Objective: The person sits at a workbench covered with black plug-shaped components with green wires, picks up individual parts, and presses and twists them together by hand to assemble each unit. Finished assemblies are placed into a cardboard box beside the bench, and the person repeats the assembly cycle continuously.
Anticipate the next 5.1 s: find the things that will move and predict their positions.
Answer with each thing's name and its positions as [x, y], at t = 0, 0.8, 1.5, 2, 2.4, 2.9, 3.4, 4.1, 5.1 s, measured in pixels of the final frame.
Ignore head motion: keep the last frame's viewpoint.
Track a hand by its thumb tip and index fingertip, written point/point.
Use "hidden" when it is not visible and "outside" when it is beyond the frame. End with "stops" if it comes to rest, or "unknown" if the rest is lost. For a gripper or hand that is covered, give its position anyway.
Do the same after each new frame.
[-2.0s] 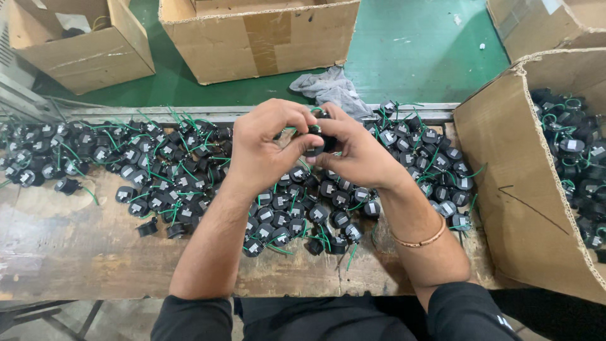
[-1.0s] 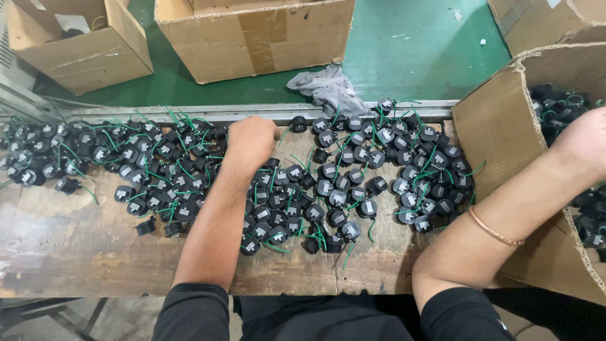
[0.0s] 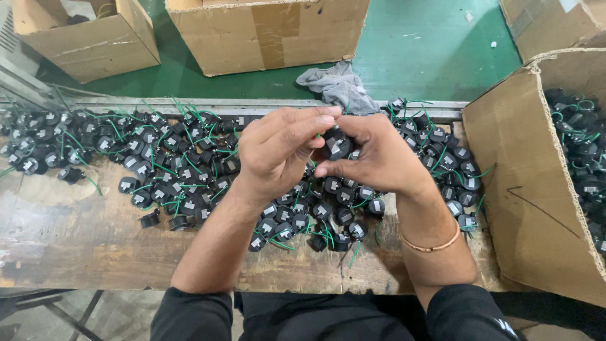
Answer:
black component with green wire: [337, 144] [361, 127] [347, 128] [345, 139] [343, 140] hidden hidden hidden hidden
black component with green wire: hidden hidden [289, 137] [322, 138] [318, 141] [363, 117] [369, 113] hidden hidden
black component with green wire: hidden hidden hidden hidden hidden hidden [293, 146] [329, 147] [337, 128]
left hand: [324, 134]/[326, 119] [278, 168]/[295, 157] [283, 129]/[296, 122] [318, 132]/[321, 116] [319, 133]/[299, 125] [268, 172]/[265, 156] [281, 139]/[284, 134] [309, 128]/[294, 115] [325, 140]/[315, 120]
right hand: [318, 174]/[316, 142] [335, 136]/[341, 118] [319, 151]/[317, 93] [318, 159]/[314, 124] [313, 159]/[312, 128] [342, 135]/[347, 99] [341, 127]/[336, 100] [319, 180]/[310, 137] [322, 149]/[329, 111]

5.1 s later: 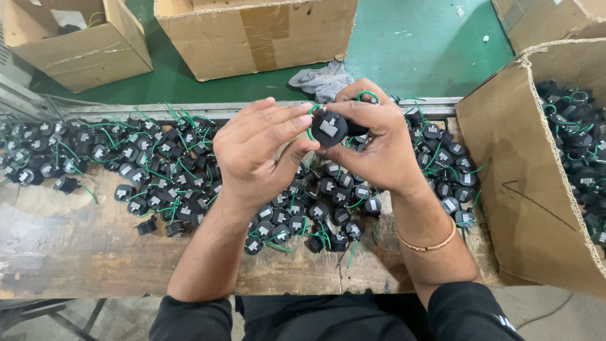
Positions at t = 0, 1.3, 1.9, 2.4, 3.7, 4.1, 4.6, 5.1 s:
black component with green wire: [329, 128] [375, 125] [346, 151] [343, 152] [388, 129] [358, 117] [355, 134] [354, 145]
black component with green wire: hidden [291, 149] [319, 145] [314, 147] [360, 114] [332, 97] [332, 114] [328, 125]
black component with green wire: [302, 122] [302, 122] hidden hidden [283, 144] [299, 161] [306, 138] [297, 146]
left hand: [318, 140]/[306, 121] [284, 144]/[284, 133] [308, 148]/[309, 130] [305, 133]/[294, 122] [280, 129]/[291, 123] [293, 123]/[296, 112] [276, 110]/[283, 94] [297, 125]/[280, 121]
right hand: [316, 150]/[321, 112] [328, 142]/[331, 99] [310, 172]/[315, 138] [309, 168]/[310, 136] [338, 136]/[353, 104] [332, 115]/[322, 86] [321, 145]/[316, 106] [308, 154]/[314, 114]

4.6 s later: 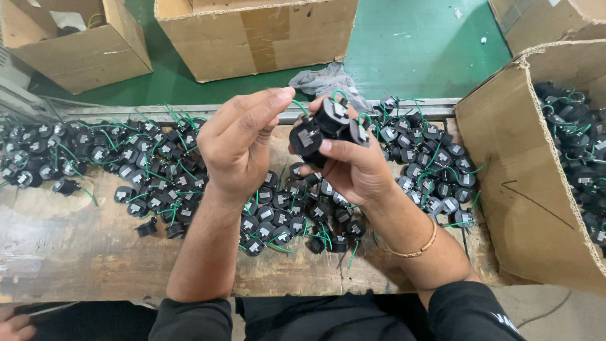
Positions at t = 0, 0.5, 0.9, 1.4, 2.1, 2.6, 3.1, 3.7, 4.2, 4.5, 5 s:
black component with green wire: [355, 134] [355, 145] [504, 58] hidden hidden hidden hidden hidden hidden hidden hidden
black component with green wire: [332, 115] [329, 126] [473, 53] hidden hidden hidden hidden hidden hidden hidden hidden
black component with green wire: [307, 138] [298, 146] [446, 83] hidden hidden hidden hidden hidden hidden hidden hidden
black component with green wire: hidden hidden hidden hidden [312, 185] [320, 176] [334, 150] [343, 148] [379, 123] [374, 130] hidden
black component with green wire: hidden hidden hidden hidden hidden hidden hidden hidden [293, 175] [295, 156] [318, 174]
left hand: [277, 110]/[285, 95] [298, 126]/[281, 122] [313, 177]/[314, 151] [304, 186]/[305, 181] [325, 163]/[313, 153] [320, 147]/[304, 137] [332, 161]/[315, 146] [333, 148]/[311, 129] [286, 162]/[291, 159] [293, 145]/[288, 142] [319, 147]/[311, 136]
right hand: [322, 145]/[317, 107] [309, 155]/[314, 115] [481, 86]/[498, 57] unknown

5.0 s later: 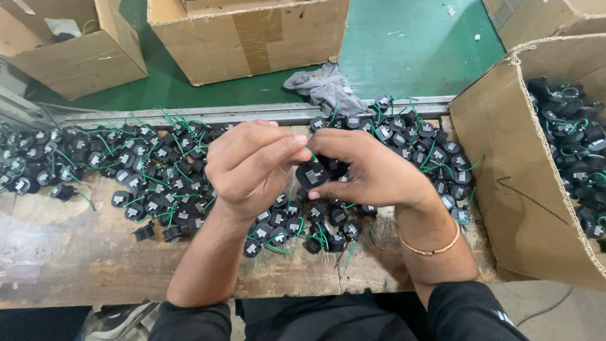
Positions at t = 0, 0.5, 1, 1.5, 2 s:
black component with green wire: [312, 174] [324, 163] [351, 140] [385, 117] [387, 125]
left hand: [313, 148]/[303, 137] [326, 161]/[305, 150] [330, 161]/[324, 153] [347, 219]/[363, 195] [350, 195]/[350, 190]
right hand: [313, 200]/[303, 157] [316, 189]/[323, 150] [330, 163]/[341, 130] [361, 132]/[379, 85] [356, 136]/[367, 109]

